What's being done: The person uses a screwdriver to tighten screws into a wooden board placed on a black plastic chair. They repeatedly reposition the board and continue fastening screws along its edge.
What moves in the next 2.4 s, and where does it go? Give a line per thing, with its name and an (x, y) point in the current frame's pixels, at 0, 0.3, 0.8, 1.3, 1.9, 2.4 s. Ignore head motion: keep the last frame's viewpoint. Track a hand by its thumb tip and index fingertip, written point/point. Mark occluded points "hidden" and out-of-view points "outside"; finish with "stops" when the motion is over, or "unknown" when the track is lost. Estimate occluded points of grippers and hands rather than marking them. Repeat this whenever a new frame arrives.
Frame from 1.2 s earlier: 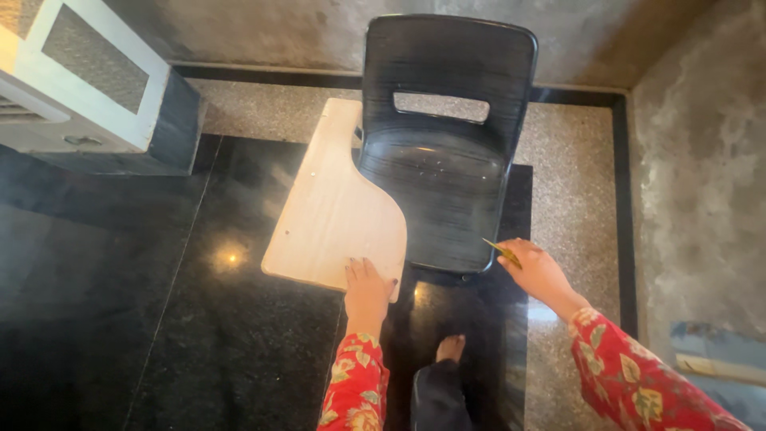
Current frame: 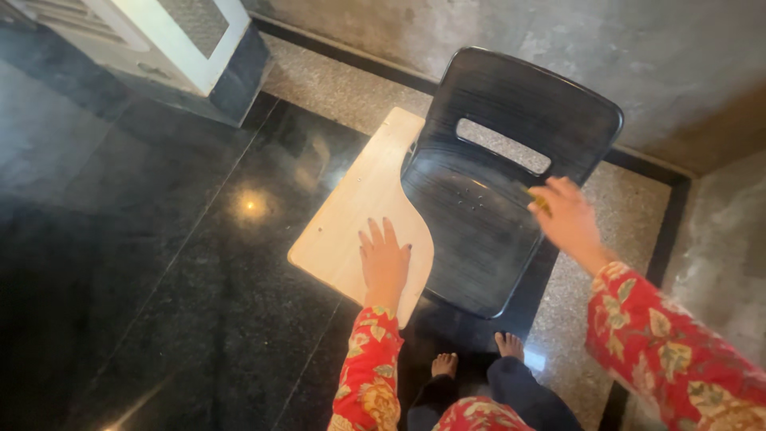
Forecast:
small yellow screwdriver: (540, 202) (580, 150) (580, 131) (577, 131) (578, 134) (596, 124)
left hand: (408, 248)/(383, 220) (397, 289)/(367, 258) (388, 308)/(365, 268) (385, 310)/(365, 269) (386, 294)/(371, 277) (385, 291)/(366, 267)
right hand: (532, 206)/(534, 189) (575, 159)/(580, 128) (583, 140)/(579, 122) (585, 143)/(580, 120) (584, 143)/(578, 123) (588, 130)/(589, 120)

